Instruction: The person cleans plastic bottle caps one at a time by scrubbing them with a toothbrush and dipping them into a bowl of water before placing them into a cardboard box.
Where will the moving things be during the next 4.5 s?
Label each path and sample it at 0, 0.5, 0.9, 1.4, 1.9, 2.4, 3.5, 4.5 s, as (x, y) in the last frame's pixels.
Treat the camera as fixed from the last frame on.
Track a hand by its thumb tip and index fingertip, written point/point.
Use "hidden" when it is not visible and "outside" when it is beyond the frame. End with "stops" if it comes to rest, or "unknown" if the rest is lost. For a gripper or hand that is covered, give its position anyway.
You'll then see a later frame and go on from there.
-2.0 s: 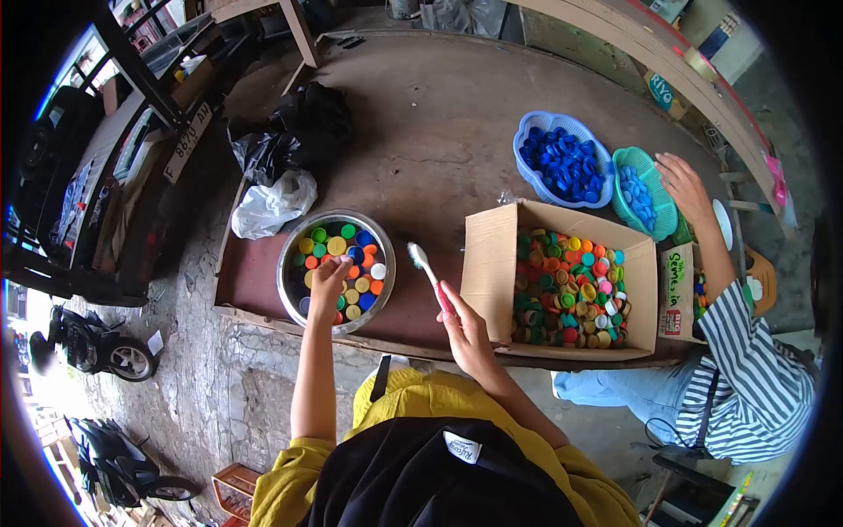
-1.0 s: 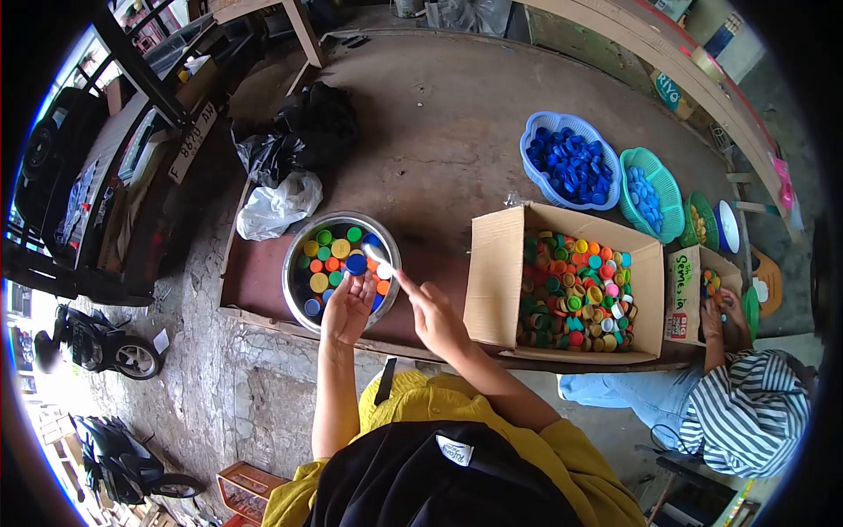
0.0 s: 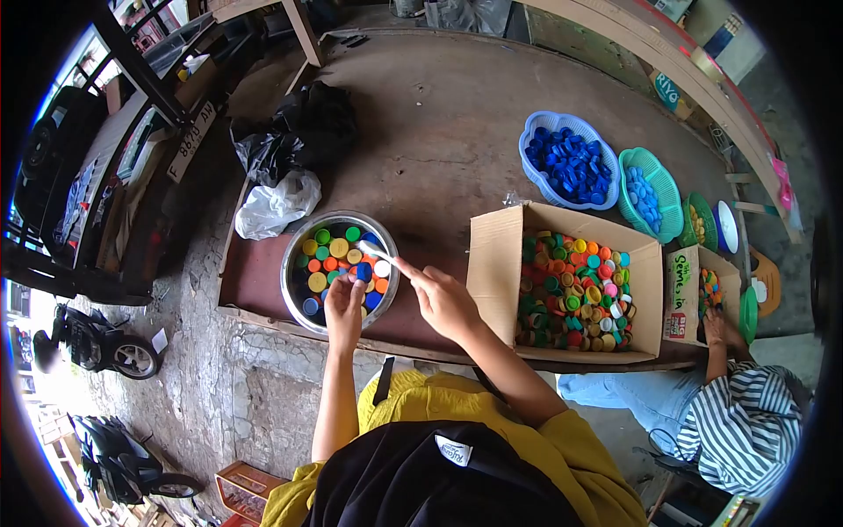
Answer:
white and pink toothbrush: (390, 261) (394, 266) (380, 274) (389, 277) (387, 269) (383, 265) (371, 276) (422, 265)
left hand: (358, 281)/(358, 280) (344, 274)/(354, 265) (342, 271)/(352, 263) (345, 273)/(357, 264) (349, 272)/(349, 268) (349, 274)/(337, 262) (330, 275)/(334, 267) (347, 279)/(345, 261)
right hand: (417, 286)/(397, 258) (415, 299)/(399, 268) (408, 302)/(396, 273) (407, 300)/(393, 273) (410, 301)/(396, 268) (407, 294)/(393, 264) (403, 301)/(383, 276) (436, 295)/(429, 265)

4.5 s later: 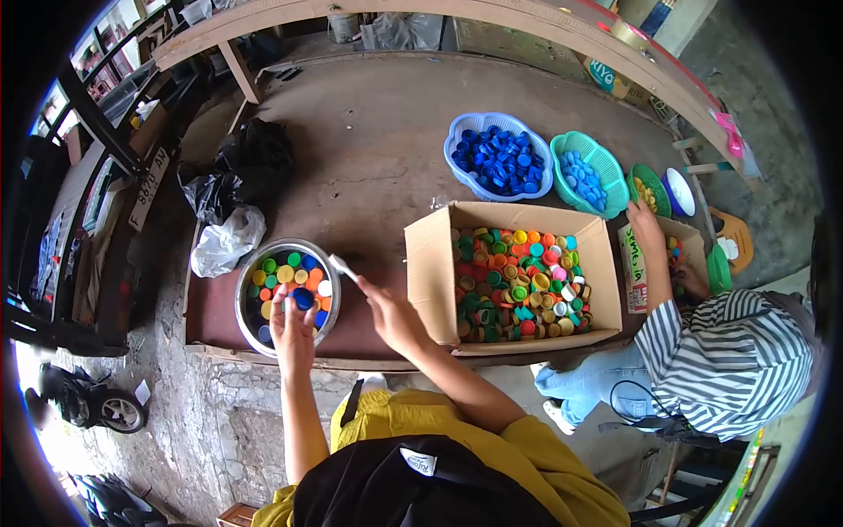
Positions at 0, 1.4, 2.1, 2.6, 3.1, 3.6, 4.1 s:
white and pink toothbrush: (356, 278) (365, 296) (342, 297) (304, 297) (305, 300) (311, 299) (308, 308)
blue bottle cap: (310, 262) (310, 262) (287, 286) (289, 300) (289, 303) (292, 297) (286, 289)
left hand: (287, 299)/(284, 284) (310, 272)/(305, 267) (283, 290)/(290, 289) (289, 299)/(293, 296) (300, 306)/(300, 308) (295, 306)/(297, 304) (280, 297)/(289, 290)
right hand: (374, 304)/(362, 276) (376, 320)/(372, 294) (356, 315)/(347, 290) (336, 315)/(309, 295) (339, 316)/(312, 300) (341, 319)/(316, 296) (336, 327)/(317, 309)

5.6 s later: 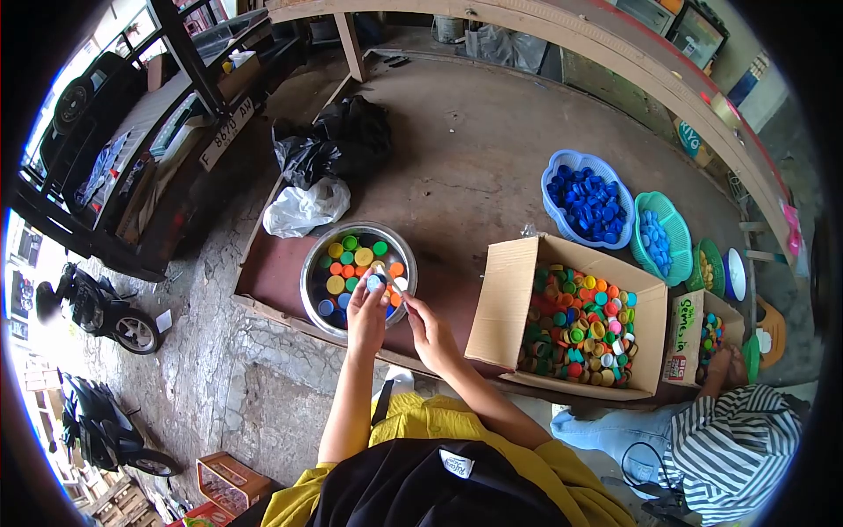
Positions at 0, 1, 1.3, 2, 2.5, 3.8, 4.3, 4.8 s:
white and pink toothbrush: (398, 291) (379, 299) (386, 286) (402, 276) (410, 278) (431, 304) (423, 290) (418, 288)
blue bottle cap: (374, 282) (358, 286) (360, 283) (359, 285) (372, 280) hidden hidden hidden
blue bottle cap: hidden hidden hidden hidden hidden hidden (352, 250) (370, 270)
left hand: (376, 285)/(372, 268) (342, 282)/(366, 281) (342, 280)/(366, 279) (343, 284)/(365, 281) (361, 277)/(379, 281) (377, 320)/(385, 300) (353, 265)/(349, 243) (374, 282)/(368, 268)
right hand: (409, 315)/(406, 294) (401, 321)/(385, 298) (408, 311)/(389, 287) (416, 307)/(408, 276) (422, 306)/(415, 280) (439, 328)/(439, 302) (434, 316)/(432, 290) (429, 312)/(425, 288)

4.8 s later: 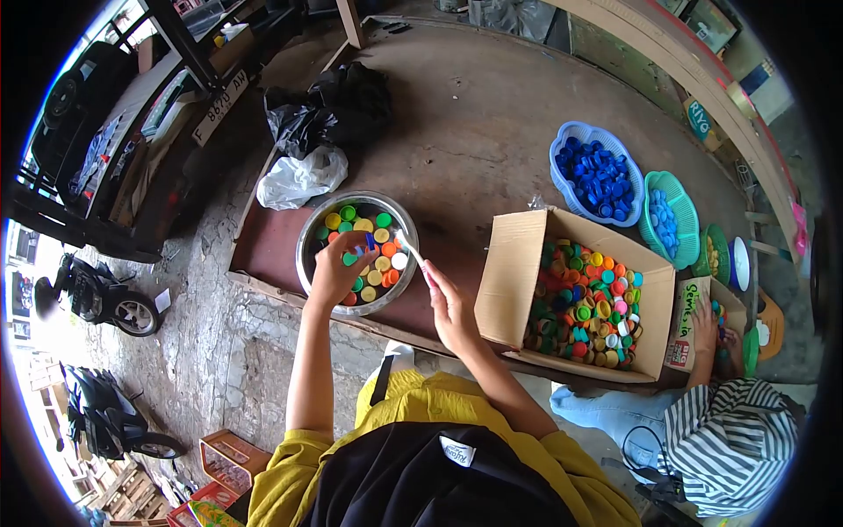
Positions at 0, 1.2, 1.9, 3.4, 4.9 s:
white and pink toothbrush: (420, 262) (391, 260) (398, 255) (388, 270) (426, 269)
left hand: (374, 255)/(366, 240) (357, 249)/(367, 253) (350, 243)/(375, 247) (374, 267)/(361, 247) (315, 258)/(319, 239)
right hand: (432, 288)/(427, 262) (409, 288)/(401, 265) (418, 284)/(408, 256) (422, 293)/(397, 272) (438, 297)/(435, 271)

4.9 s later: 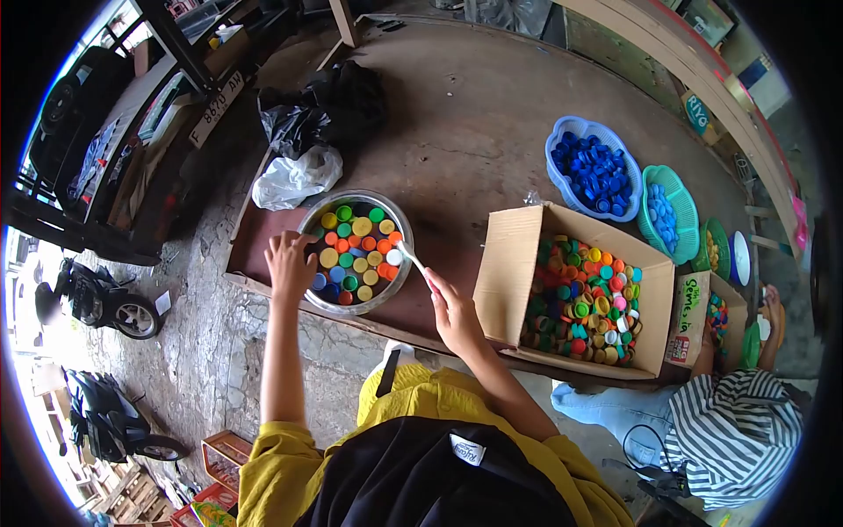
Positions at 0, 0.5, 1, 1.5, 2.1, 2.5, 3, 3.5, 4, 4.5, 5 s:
white and pink toothbrush: (420, 267) (406, 269) (410, 268) (397, 247) (381, 257) (383, 261) (387, 266) (364, 274) (357, 267) (370, 267) (393, 248)
blue bottle cap: hidden hidden (327, 251) (345, 245) (344, 254) (341, 254) (343, 260) (344, 262) (348, 260) (344, 252) (342, 251)
left hand: (310, 258)/(313, 239) (309, 263)/(309, 254) (315, 257)/(320, 247) (347, 252)/(356, 246) (348, 251)/(359, 241) (344, 254)/(359, 243) (344, 265)/(363, 248) (345, 258)/(360, 245) (349, 258)/(362, 243) stops
right hand: (433, 295)/(430, 269) (419, 294)/(413, 267) (423, 293)/(417, 267) (412, 275)/(404, 248) (398, 282)/(383, 255) (401, 292)/(390, 263) (399, 292)/(393, 268) (398, 301)/(374, 276) (393, 294)/(366, 267) (395, 294)/(377, 271) (405, 282)/(401, 256)

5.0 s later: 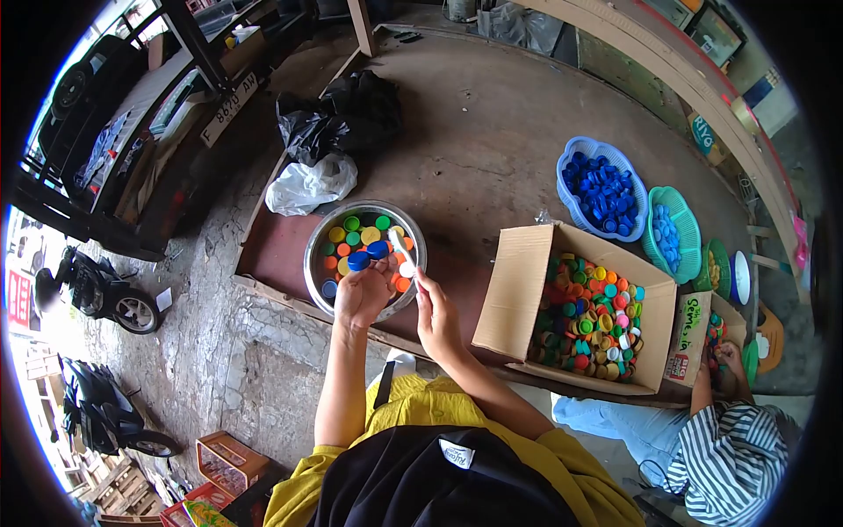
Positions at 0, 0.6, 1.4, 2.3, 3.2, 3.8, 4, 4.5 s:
white and pink toothbrush: (410, 261) (396, 266) (412, 259) (404, 259) (375, 216) (404, 237) (418, 237) (400, 235)
blue bottle cap: (358, 261) (370, 274) (373, 274) (351, 270) (361, 264) (364, 264) (356, 263) (357, 262)
blue bottle cap: (378, 249) (370, 254) (373, 254) (371, 259) (380, 241) (386, 261) (396, 255) (378, 260)
left hand: (362, 264)/(382, 250) (364, 278)/(373, 254) (364, 277)/(369, 255) (352, 264)/(368, 249) (363, 265)/(362, 265) (368, 266)/(371, 256) (357, 260)/(369, 251) (340, 255)/(369, 248)
right hand: (420, 294)/(418, 269) (425, 293)/(406, 267) (438, 289)/(423, 263) (427, 289)/(410, 260) (374, 255)/(386, 227) (387, 269)/(386, 257) (400, 260)/(395, 249) (387, 269)/(395, 247)

